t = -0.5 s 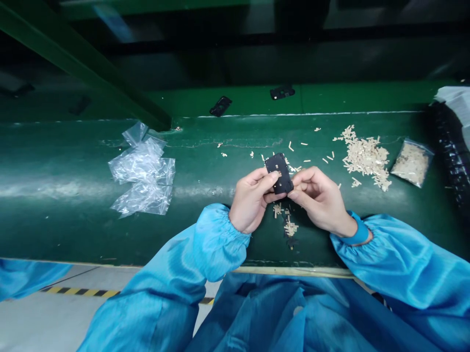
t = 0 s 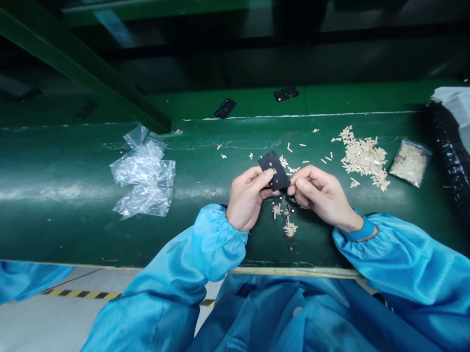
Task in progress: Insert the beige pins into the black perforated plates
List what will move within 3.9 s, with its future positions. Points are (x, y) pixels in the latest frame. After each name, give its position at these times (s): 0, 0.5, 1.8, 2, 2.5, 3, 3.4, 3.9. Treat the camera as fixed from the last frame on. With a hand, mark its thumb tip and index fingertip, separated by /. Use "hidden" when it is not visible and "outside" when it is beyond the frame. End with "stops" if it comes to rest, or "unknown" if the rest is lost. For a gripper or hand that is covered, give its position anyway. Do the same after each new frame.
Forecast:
black perforated plate: (275, 171) (271, 175) (272, 179) (274, 180) (275, 181) (275, 181) (275, 181) (272, 177)
left hand: (275, 170)/(273, 174) (277, 173)/(268, 170) (281, 177)/(271, 174) (283, 179)/(271, 177) (284, 181)/(273, 176) (283, 179)/(270, 175) (283, 179)/(270, 175) (280, 176)/(267, 173)
right hand: (297, 182)/(292, 183) (297, 177)/(296, 177) (301, 177)/(299, 179) (295, 181)/(295, 181) (305, 177)/(302, 182) (298, 184)/(297, 188) stops

